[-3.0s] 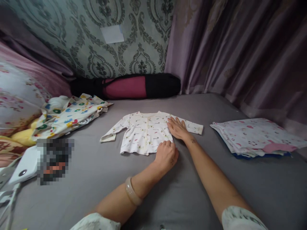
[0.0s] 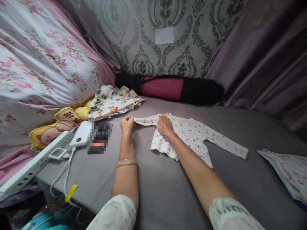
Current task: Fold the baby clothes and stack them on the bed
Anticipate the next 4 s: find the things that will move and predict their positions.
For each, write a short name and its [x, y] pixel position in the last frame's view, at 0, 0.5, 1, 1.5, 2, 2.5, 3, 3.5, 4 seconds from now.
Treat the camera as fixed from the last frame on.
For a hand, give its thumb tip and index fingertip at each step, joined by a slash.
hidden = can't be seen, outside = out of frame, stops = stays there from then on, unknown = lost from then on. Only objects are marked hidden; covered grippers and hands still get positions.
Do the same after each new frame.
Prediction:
left hand: [133, 119]/[133, 118] [131, 118]/[133, 113] [134, 121]/[134, 113] [134, 121]/[130, 117] [152, 139]/[147, 136] [155, 145]/[156, 145] [153, 143]/[159, 141] [147, 146]/[153, 149] [169, 149]/[169, 138]
right hand: [159, 122]/[159, 116] [158, 122]/[158, 116] [153, 122]/[158, 116] [186, 131]/[186, 124] [201, 146]/[197, 141] [168, 159]/[172, 152] [179, 155]/[175, 154] [179, 160]/[174, 161] [171, 160]/[172, 146]

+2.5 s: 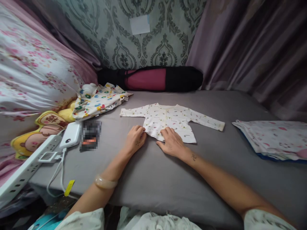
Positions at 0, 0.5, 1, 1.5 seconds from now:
left hand: [145, 133]/[146, 132] [142, 131]/[148, 128] [138, 135]/[144, 137] [158, 134]/[158, 126]
right hand: [158, 142]/[161, 136] [167, 137]/[164, 137] [167, 141]/[164, 143] [160, 143]/[161, 131]

